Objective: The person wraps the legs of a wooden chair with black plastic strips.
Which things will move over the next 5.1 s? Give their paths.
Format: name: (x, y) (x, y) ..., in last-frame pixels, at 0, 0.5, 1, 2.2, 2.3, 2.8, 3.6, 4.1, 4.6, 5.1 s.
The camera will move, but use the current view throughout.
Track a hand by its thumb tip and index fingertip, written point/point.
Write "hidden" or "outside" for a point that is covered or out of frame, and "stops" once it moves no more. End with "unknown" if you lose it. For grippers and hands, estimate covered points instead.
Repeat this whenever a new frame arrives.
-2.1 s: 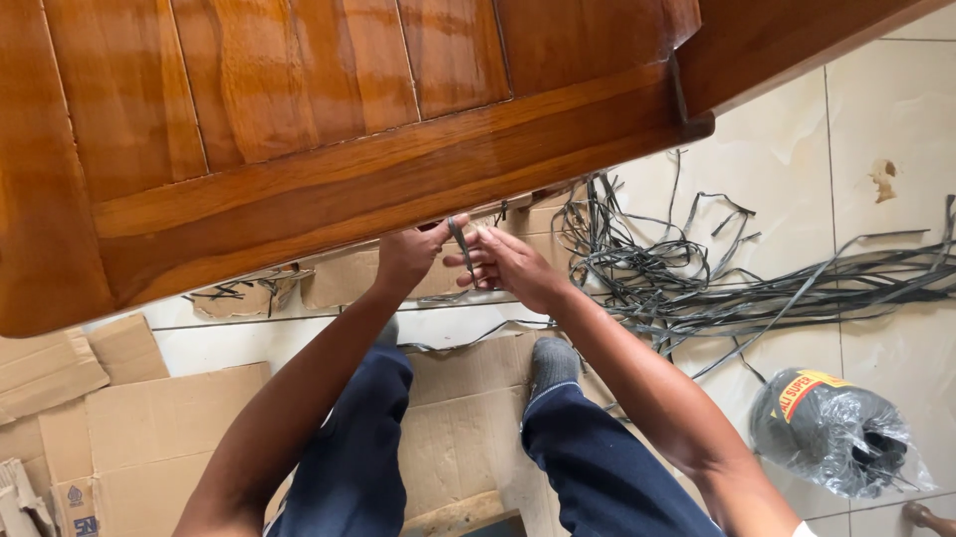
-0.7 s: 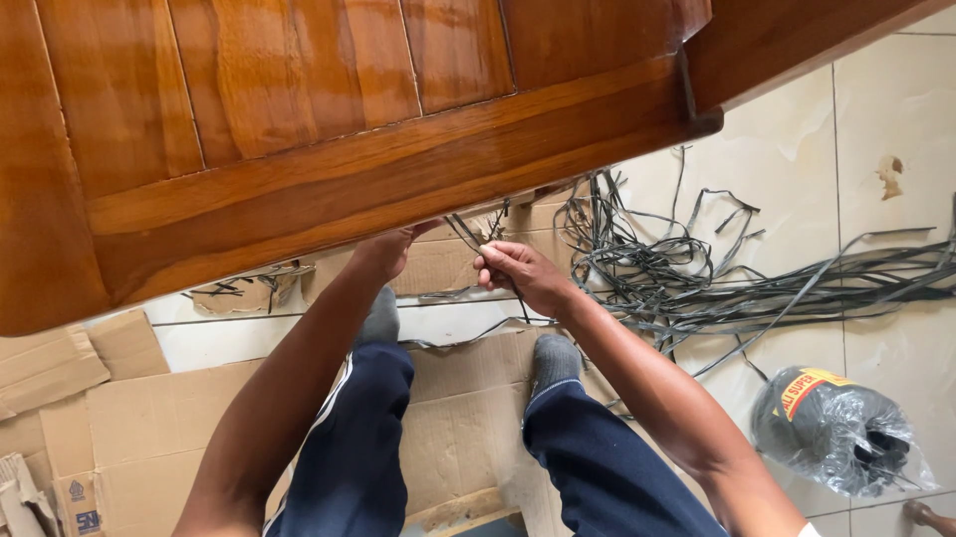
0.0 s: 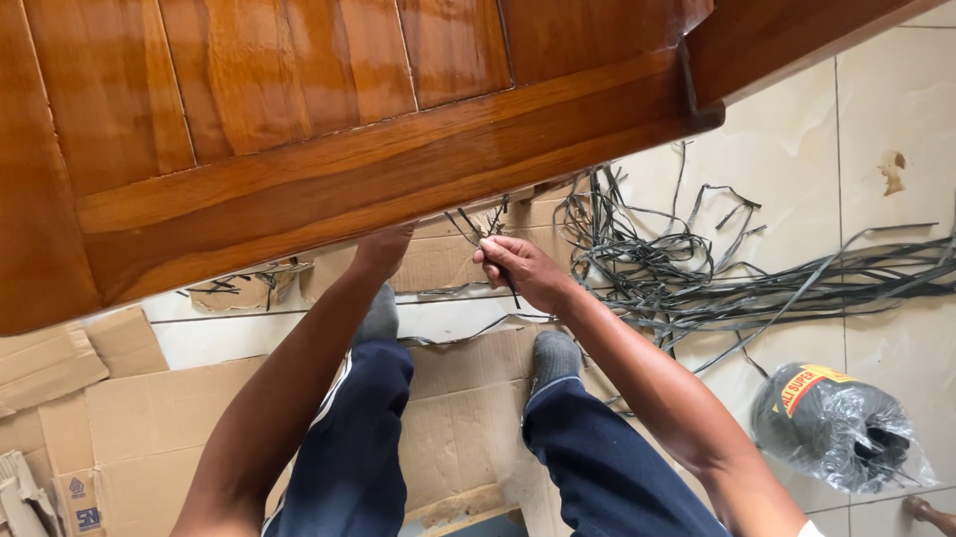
short black plastic strip: (480, 245) (476, 241) (470, 237) (470, 230) (470, 231) (463, 232) (457, 238) (453, 240) (457, 240) (458, 234)
left hand: (413, 221)/(415, 217) (421, 212)/(411, 201) (410, 212)/(405, 195) (443, 190)/(435, 166) (443, 188)/(437, 165) (442, 196)/(438, 176) (449, 207)/(449, 199) (445, 204)/(437, 179) (457, 213)/(447, 202) (462, 217)/(460, 207)
right hand: (487, 242)/(477, 261) (487, 241)/(476, 261) (488, 250)/(474, 271) (464, 232)/(462, 239) (464, 230)/(469, 242) (456, 240)/(469, 250) (461, 244)/(448, 240) (459, 250)/(457, 249) (470, 242)/(456, 240) (459, 245)/(459, 240)

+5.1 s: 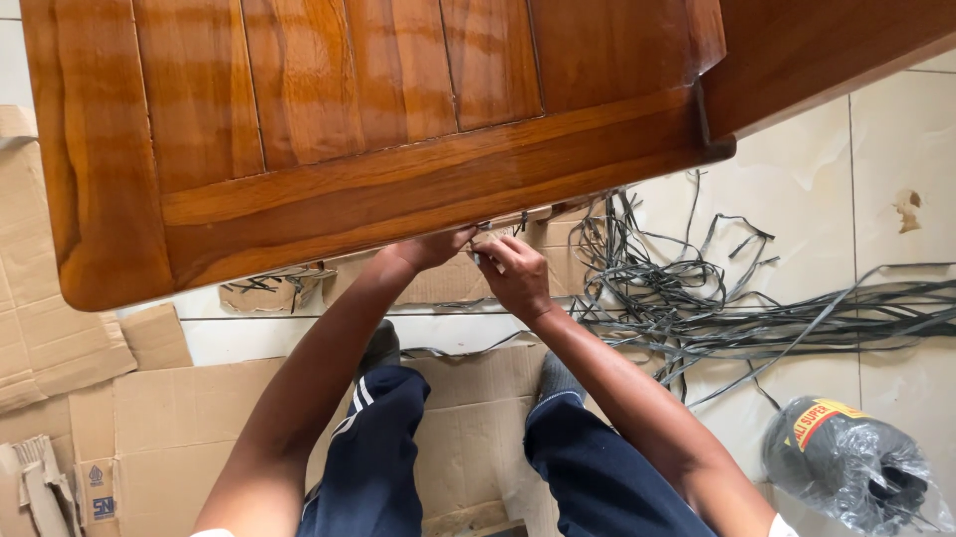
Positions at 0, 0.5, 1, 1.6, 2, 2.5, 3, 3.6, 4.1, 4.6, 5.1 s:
left hand: (480, 228)/(478, 217) (476, 233)/(475, 225) (477, 231)/(476, 214) (472, 230)/(474, 213) (471, 229)/(469, 220) (457, 224)/(455, 219) (469, 238)/(467, 222) (442, 226)/(444, 222) (444, 223)/(444, 214) (443, 226)/(443, 213) (455, 233)/(451, 222)
right hand: (476, 254)/(477, 249) (477, 248)/(477, 238) (485, 230)/(487, 225) (484, 225)/(483, 224) (480, 230)/(478, 224) (476, 232)/(473, 236) (486, 228)/(482, 233) (477, 234)/(477, 234) (476, 247)/(478, 249) (477, 244)/(479, 247) (482, 228)/(477, 231)

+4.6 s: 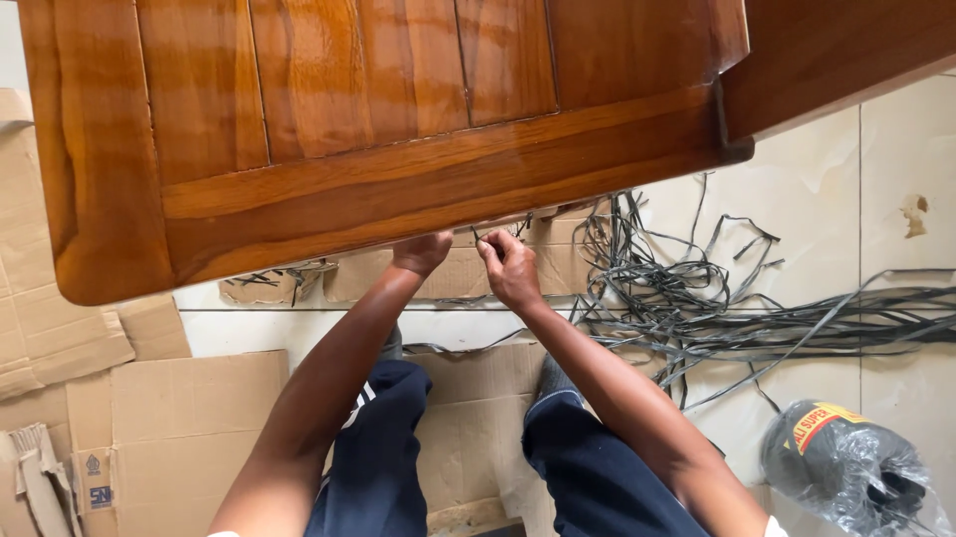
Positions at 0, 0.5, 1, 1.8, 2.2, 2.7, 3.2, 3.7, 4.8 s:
left hand: (447, 222)/(447, 209) (460, 230)/(456, 218) (463, 217)/(458, 203) (461, 225)/(463, 206) stops
right hand: (481, 241)/(483, 244) (486, 225)/(482, 228) (466, 226)/(467, 220) (471, 224)/(473, 219) stops

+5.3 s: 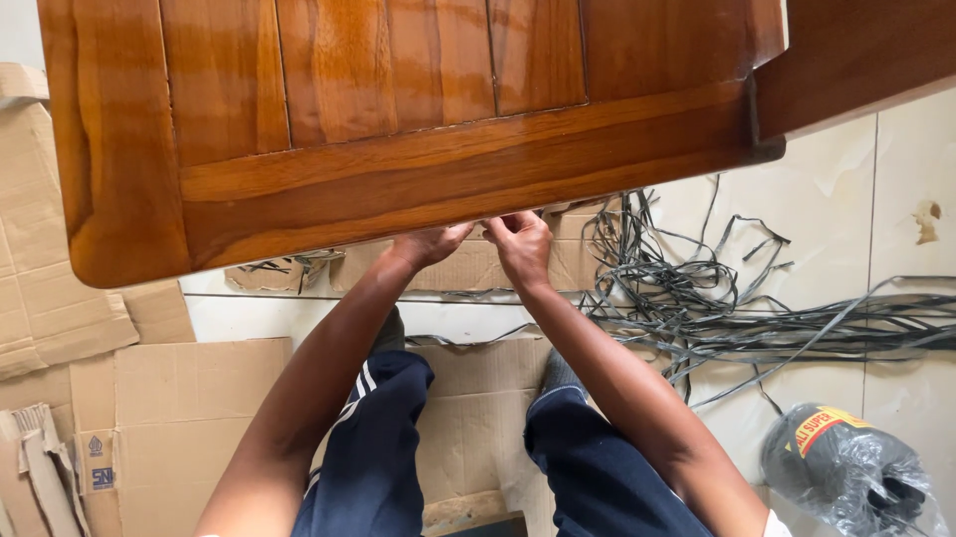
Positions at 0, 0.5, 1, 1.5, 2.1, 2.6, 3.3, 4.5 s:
left hand: (475, 219)/(472, 206) (478, 217)/(468, 205) (476, 219)/(471, 205) (473, 216)/(466, 200) (475, 215)/(470, 202) (473, 221)/(467, 202) (474, 219)/(467, 202) (526, 242)/(532, 225)
right hand: (486, 212)/(488, 212) (485, 219)/(489, 214) (484, 221)/(488, 215) (486, 219)/(484, 220) (485, 222)/(483, 218) (483, 225)/(486, 224) (489, 232)/(490, 233) (536, 253)/(535, 257)

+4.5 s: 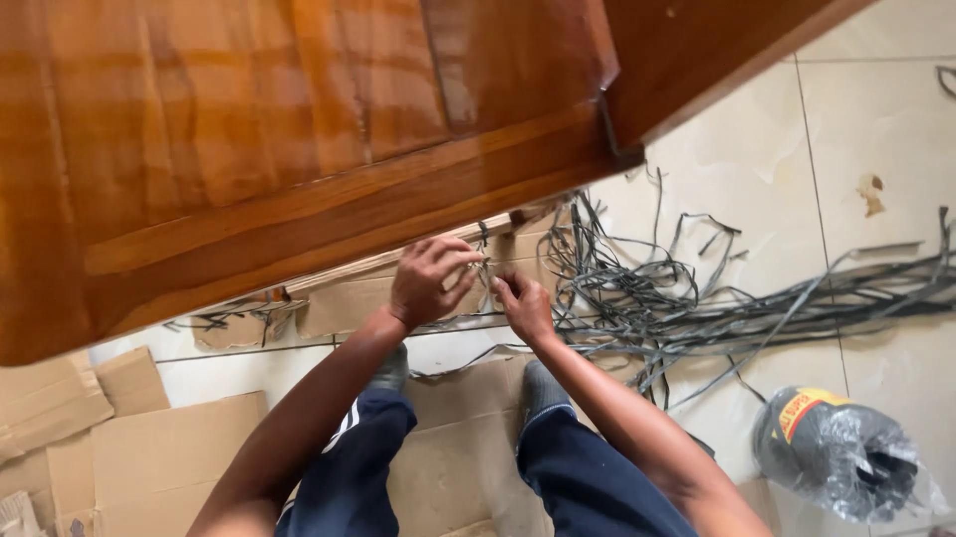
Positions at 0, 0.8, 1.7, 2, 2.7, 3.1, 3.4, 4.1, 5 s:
short black plastic strip: hidden hidden (487, 275) (481, 294) (429, 277) (435, 276) (413, 306) (436, 297) hidden
left hand: (474, 272)/(477, 255) (516, 331)/(513, 328) (474, 278)/(479, 280) (471, 281)/(477, 283) (408, 253)/(419, 261) (428, 260)/(426, 259) (369, 247)/(365, 238) (391, 238)/(381, 224) (404, 254)/(398, 233)
right hand: (495, 279)/(496, 283) (643, 249)/(642, 241) (505, 309)/(499, 299) (489, 312)/(496, 303) (511, 284)/(509, 271) (448, 285)/(446, 289) (446, 332)/(447, 337) (423, 275)/(416, 266) (404, 216)/(404, 207)

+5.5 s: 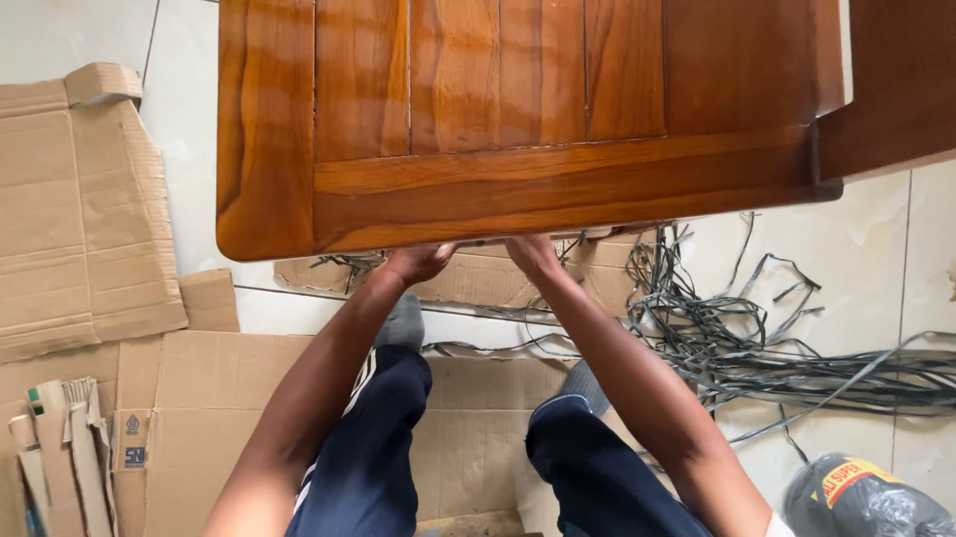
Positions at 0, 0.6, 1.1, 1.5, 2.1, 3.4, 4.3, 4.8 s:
left hand: (463, 241)/(461, 233) (458, 242)/(458, 238) (459, 244)/(460, 239) (460, 242)/(463, 236) (467, 246)/(471, 234) (469, 249)/(464, 231) (476, 264)/(470, 242) (463, 250)/(460, 240)
right hand: (493, 212)/(486, 215) (492, 260)/(494, 235) (482, 254)/(477, 251) (491, 279)/(492, 277) (484, 280)/(477, 268) (490, 240)/(486, 245) (488, 249)/(484, 255) (490, 251)/(487, 258)

